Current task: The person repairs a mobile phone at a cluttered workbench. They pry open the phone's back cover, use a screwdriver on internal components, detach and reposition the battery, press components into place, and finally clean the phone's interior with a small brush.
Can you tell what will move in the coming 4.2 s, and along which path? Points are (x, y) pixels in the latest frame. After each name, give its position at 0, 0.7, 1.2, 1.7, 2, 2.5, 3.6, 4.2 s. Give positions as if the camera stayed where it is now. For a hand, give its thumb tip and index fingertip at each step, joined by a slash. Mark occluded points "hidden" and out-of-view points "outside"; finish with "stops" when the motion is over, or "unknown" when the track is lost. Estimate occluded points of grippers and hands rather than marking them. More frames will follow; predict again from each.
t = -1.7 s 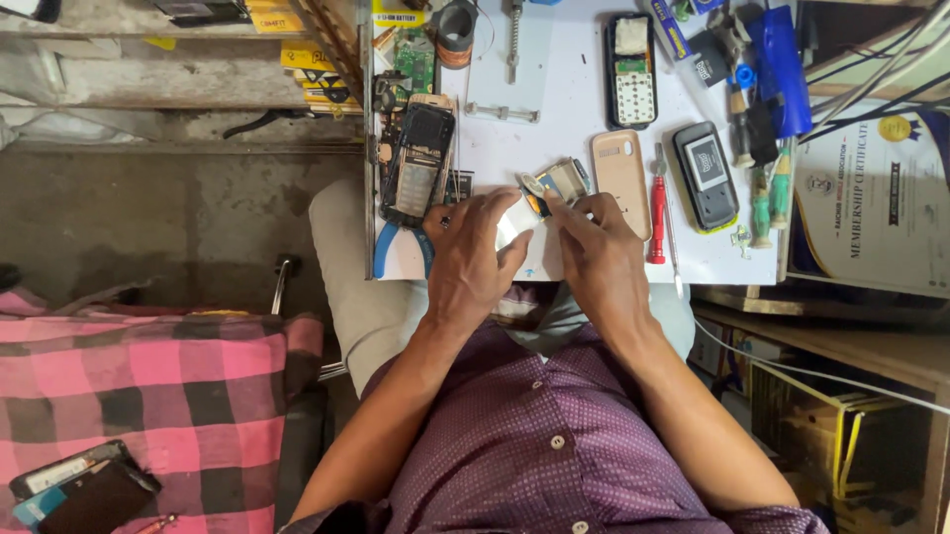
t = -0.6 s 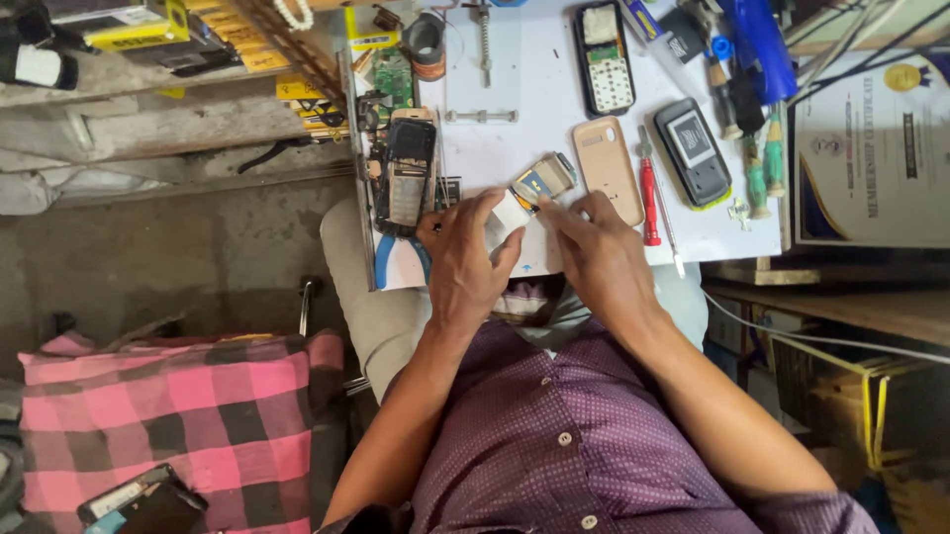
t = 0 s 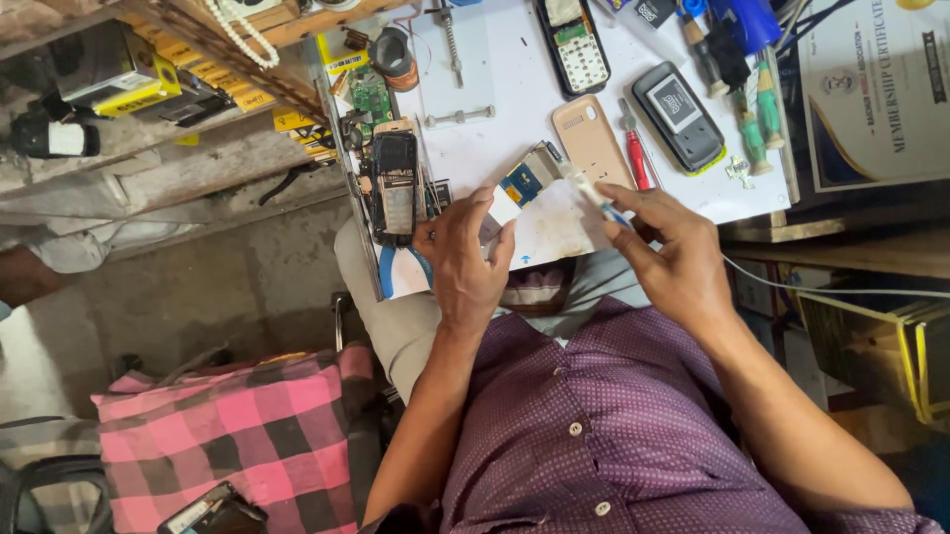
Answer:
blue phone circuit board: (515, 191) (512, 194) (513, 201) (516, 199) (518, 199) (516, 198) (489, 176) (482, 180)
white and blue toothbrush: (600, 203) (570, 224) (558, 212) (561, 223) (560, 201) (558, 216) (589, 192) (582, 199)
left hand: (513, 224)/(483, 198) (517, 229)/(476, 195) (517, 230)/(476, 197) (520, 229)/(479, 198) (519, 232)/(482, 198) (519, 231)/(481, 196) (463, 210)/(481, 170) (459, 214)/(470, 179)
right hand: (607, 232)/(603, 190) (578, 245)/(577, 218) (559, 229)/(545, 200) (582, 244)/(572, 222) (575, 235)/(564, 212) (580, 233)/(570, 216) (601, 222)/(598, 194) (593, 226)/(589, 200)

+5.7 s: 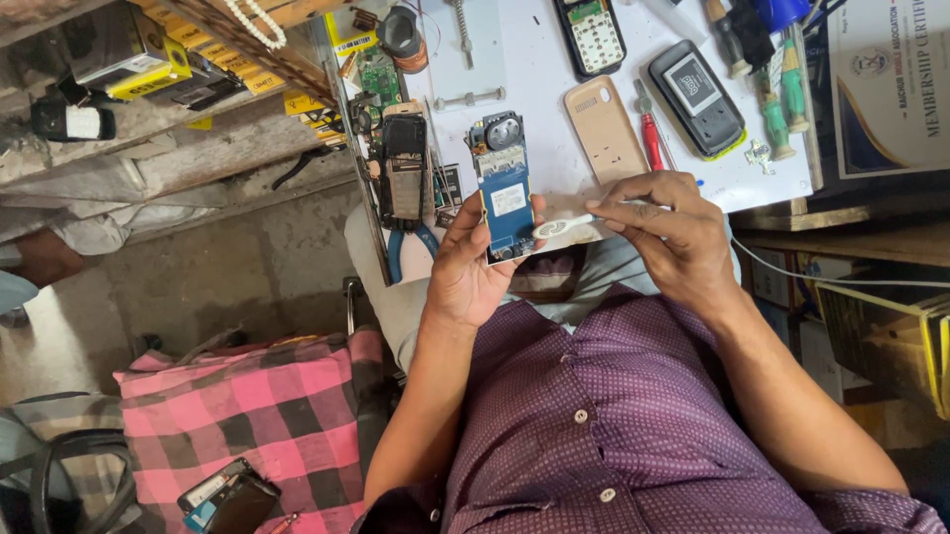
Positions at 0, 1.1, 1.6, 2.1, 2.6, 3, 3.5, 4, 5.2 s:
blue phone circuit board: (503, 187) (523, 195) (531, 196) (524, 192) (501, 197) (514, 201) (519, 201) (493, 189) (541, 206)
white and blue toothbrush: (591, 218) (601, 214) (591, 226) (571, 260) (613, 224) (582, 248) (588, 243) (587, 242) (584, 186)
left hand: (482, 232)/(499, 187) (502, 241)/(523, 196) (507, 242)/(528, 196) (502, 241)/(524, 197) (482, 245)/(503, 204) (491, 253)/(510, 214) (497, 251)/(517, 208) (488, 240)/(499, 194) (518, 244)/(527, 187)
right hand: (604, 225)/(594, 203) (620, 222)/(589, 213) (624, 225)/(596, 215) (608, 250)/(589, 245) (627, 228)/(623, 209) (616, 244)/(595, 235) (624, 237)/(599, 230) (602, 256)/(600, 229) (620, 196)/(600, 177)

